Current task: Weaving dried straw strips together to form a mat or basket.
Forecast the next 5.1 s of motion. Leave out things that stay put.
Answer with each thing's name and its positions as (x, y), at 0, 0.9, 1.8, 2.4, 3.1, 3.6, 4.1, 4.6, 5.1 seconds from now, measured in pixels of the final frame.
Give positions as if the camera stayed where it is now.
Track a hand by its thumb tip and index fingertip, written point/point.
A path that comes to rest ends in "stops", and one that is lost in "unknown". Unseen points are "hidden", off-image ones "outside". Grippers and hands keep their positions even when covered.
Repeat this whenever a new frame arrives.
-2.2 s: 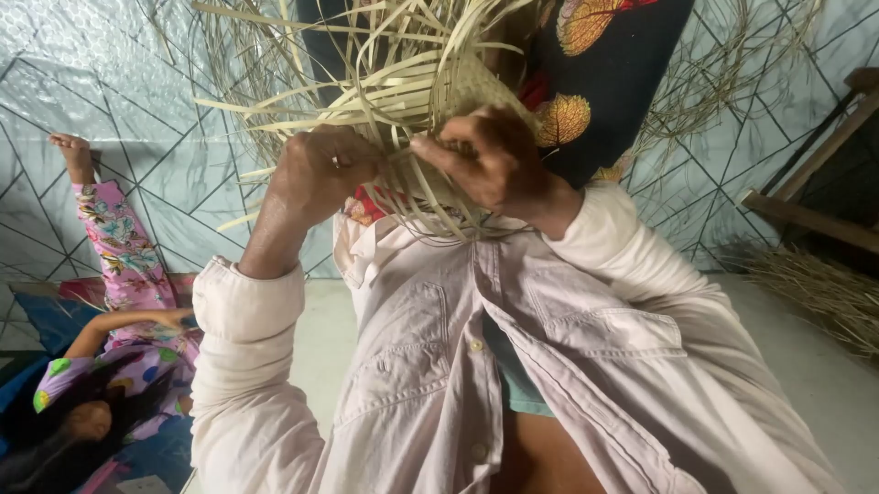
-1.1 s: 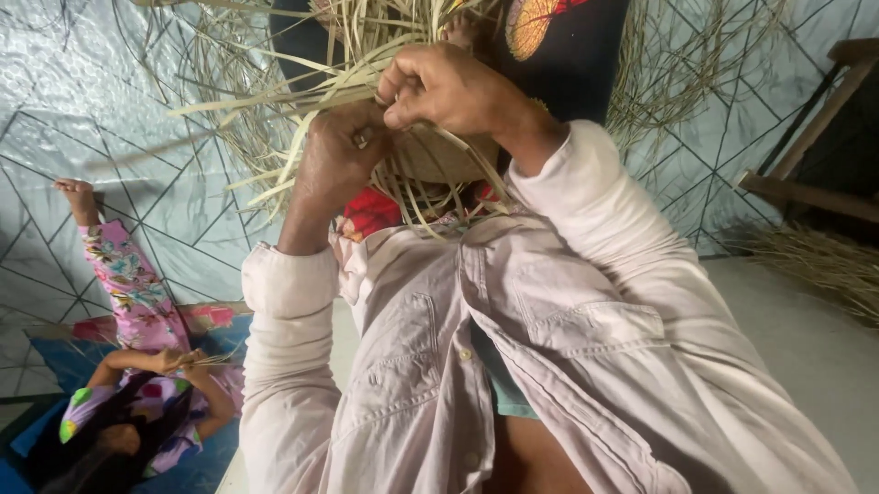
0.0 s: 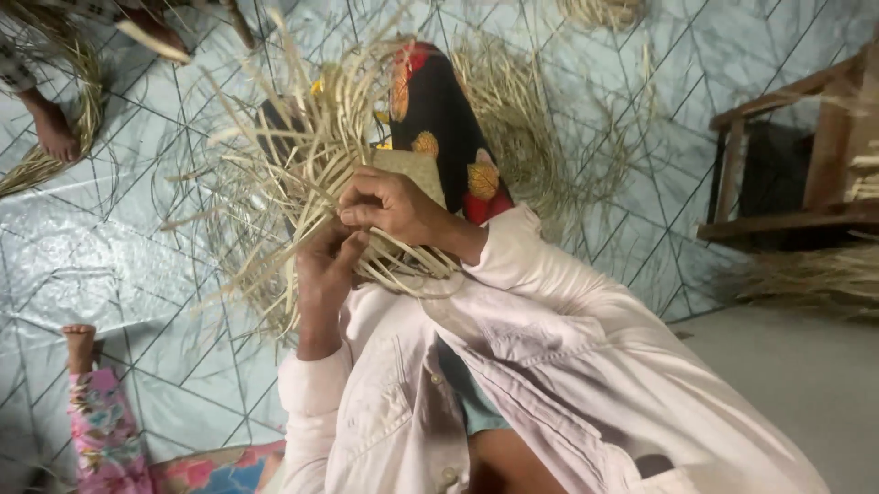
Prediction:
left hand: (361, 238)/(362, 241) (385, 227)/(382, 214) (371, 225)/(377, 223) (390, 219)/(387, 219) (375, 234)/(373, 232) (375, 232)/(371, 230) (367, 211)/(367, 226) (365, 220)/(366, 224) (364, 222)/(369, 212)
right hand: (340, 216)/(342, 214) (365, 204)/(376, 202) (410, 289)/(398, 293) (380, 191)/(388, 212) (388, 205)/(395, 212) (386, 218)/(385, 215) (369, 212)/(362, 192) (375, 198)/(369, 195) (359, 197)/(364, 191)

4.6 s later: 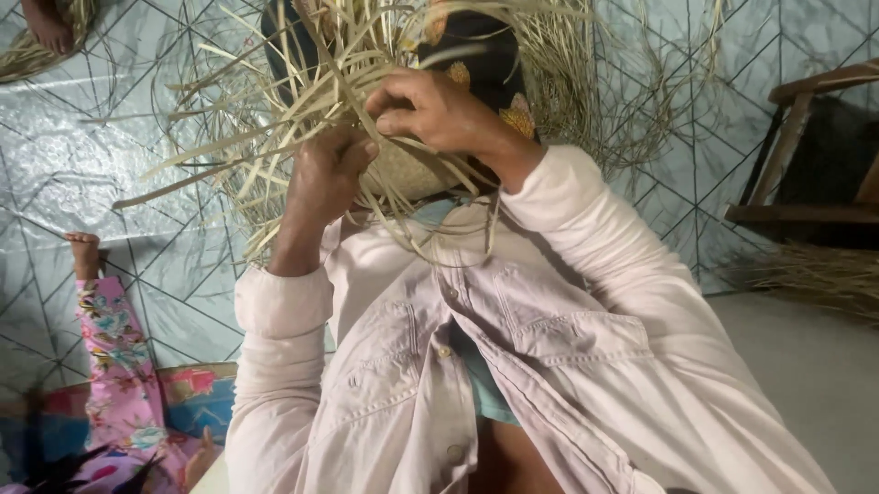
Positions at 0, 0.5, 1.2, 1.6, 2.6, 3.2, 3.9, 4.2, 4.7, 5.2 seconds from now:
partly woven straw basket: (382, 137) (382, 136) (399, 128) (406, 129) (400, 133) (387, 135) (395, 116) (397, 85) (418, 45) (389, 119)
left hand: (369, 151)/(370, 156) (367, 153)/(374, 142) (360, 148)/(365, 153) (356, 144)/(365, 153) (391, 154)/(388, 167) (373, 164)/(371, 152) (364, 124)/(356, 121) (350, 100)/(352, 119) (370, 79)/(371, 57) (329, 106)/(332, 93)
right hand: (382, 125)/(375, 121) (362, 122)/(368, 115) (398, 188)/(407, 187) (415, 222)/(429, 215) (378, 124)/(393, 140) (384, 135)/(392, 132) (384, 202)/(394, 182) (396, 182)/(410, 182) (399, 182)/(403, 172) (433, 254)/(434, 240)

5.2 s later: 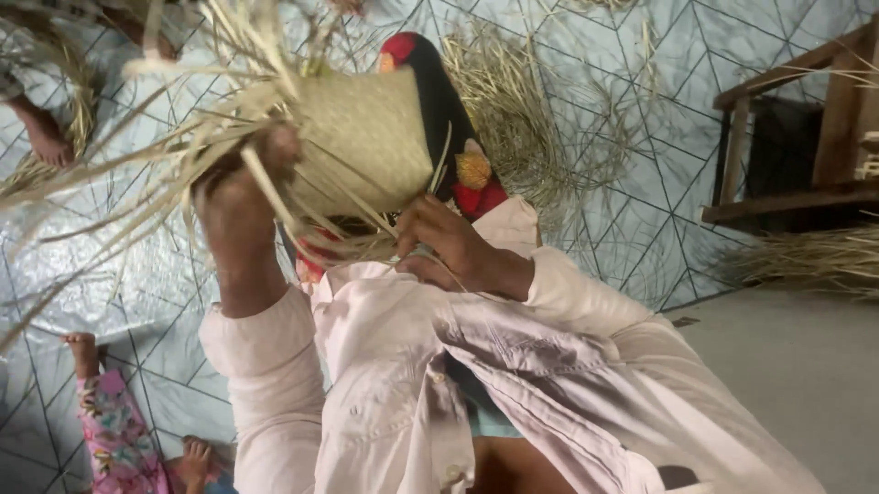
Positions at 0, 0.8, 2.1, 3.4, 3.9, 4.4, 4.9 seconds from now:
partly woven straw basket: (336, 144) (347, 153) (342, 149) (358, 118) (359, 123) (348, 119) (346, 126)
left hand: (276, 139)/(279, 125) (333, 179)/(332, 182) (323, 169)/(320, 176) (343, 115)/(338, 88) (343, 129)/(347, 100) (276, 83)/(268, 69) (334, 164)/(329, 163)
right hand: (397, 269)/(398, 255) (360, 184)/(373, 175) (314, 130)/(320, 121) (612, 378)/(533, 333) (385, 173)/(369, 134) (394, 178)/(384, 156) (346, 134)/(335, 142)

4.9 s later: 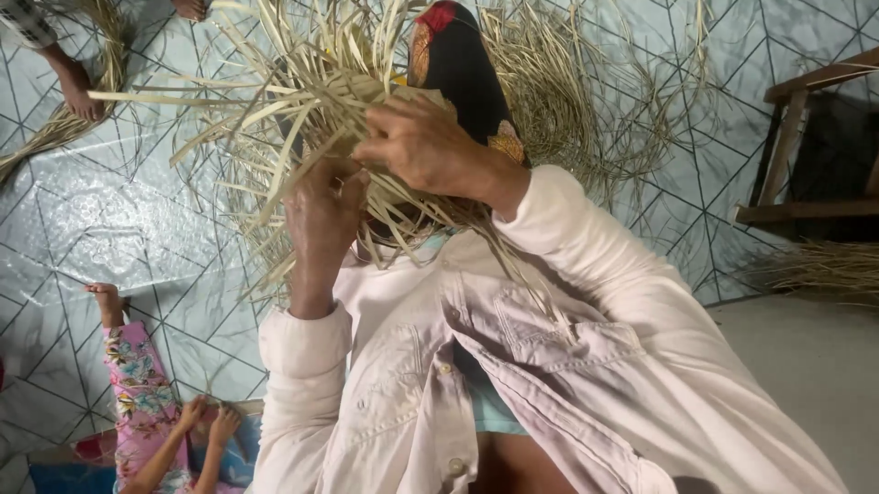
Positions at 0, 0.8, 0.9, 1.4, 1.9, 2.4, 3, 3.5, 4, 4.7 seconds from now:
left hand: (361, 175)/(356, 175) (349, 198)/(346, 189) (352, 195)/(351, 187) (347, 176)/(343, 181) (354, 199)/(351, 188) (375, 198)/(372, 187) (386, 199)/(383, 190) (394, 201)/(387, 191) (395, 190)/(392, 184) (379, 178)/(384, 177)
right hand: (374, 147)/(363, 155) (415, 117)/(409, 108) (403, 142)/(392, 116) (399, 157)/(419, 154) (404, 157)/(410, 134) (405, 166)/(418, 144) (424, 164)/(426, 169) (414, 185)/(435, 189) (405, 164)/(419, 174) (404, 166)/(411, 180)

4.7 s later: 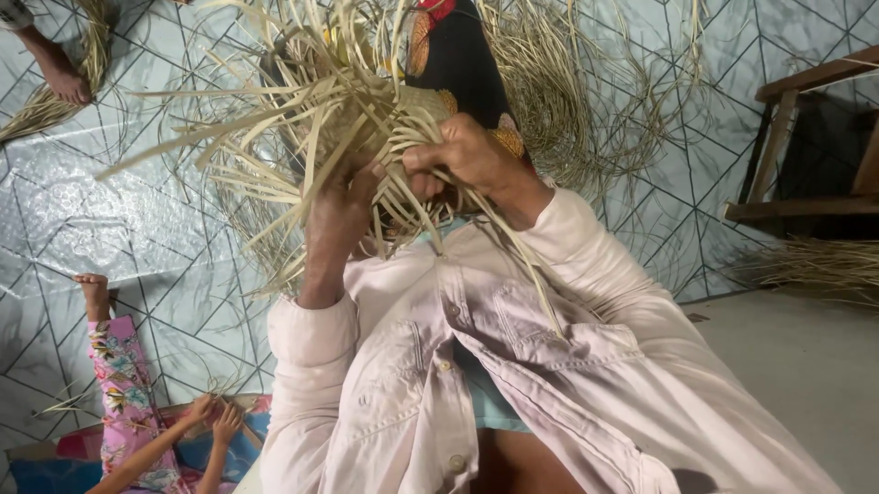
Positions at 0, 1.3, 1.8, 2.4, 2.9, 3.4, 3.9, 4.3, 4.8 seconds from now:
partly woven straw basket: (382, 137) (383, 132) (386, 130) (388, 128) (388, 130) (388, 118) (390, 136) (400, 143) (389, 145)
left hand: (379, 170)/(384, 169) (403, 167)/(378, 149) (409, 162)/(386, 148) (400, 165)/(386, 159) (404, 172)/(381, 146) (394, 178)/(364, 161) (300, 164)/(285, 162) (284, 99)/(294, 85) (272, 277)/(260, 275)
right hand: (405, 159)/(411, 174) (387, 155)/(421, 168) (392, 166)/(427, 176) (393, 182)/(384, 140) (386, 178)/(421, 188) (368, 203)/(375, 207) (525, 90)/(516, 89) (451, 234)/(448, 227) (419, 244)/(431, 238)

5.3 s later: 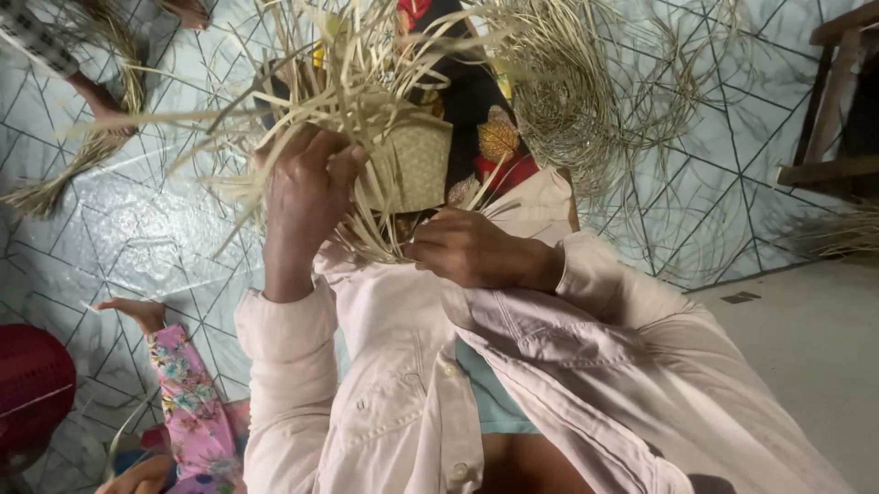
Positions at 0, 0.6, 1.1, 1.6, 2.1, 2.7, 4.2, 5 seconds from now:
partly woven straw basket: (382, 156) (385, 154) (376, 129) (395, 138) (389, 151) (385, 153) (381, 151) (378, 140)
left hand: (366, 146)/(353, 146) (376, 150)/(357, 148) (358, 159)/(361, 168) (405, 184)/(403, 190) (387, 193)/(388, 182) (378, 178)/(376, 176) (351, 171)/(346, 168) (367, 168)/(357, 176)
right hand: (410, 263)/(417, 255) (418, 240)/(419, 234) (476, 219)/(467, 204) (436, 194)/(430, 162) (421, 195)/(420, 175) (401, 173)/(386, 171) (573, 174)/(555, 163) (401, 116)/(380, 113)

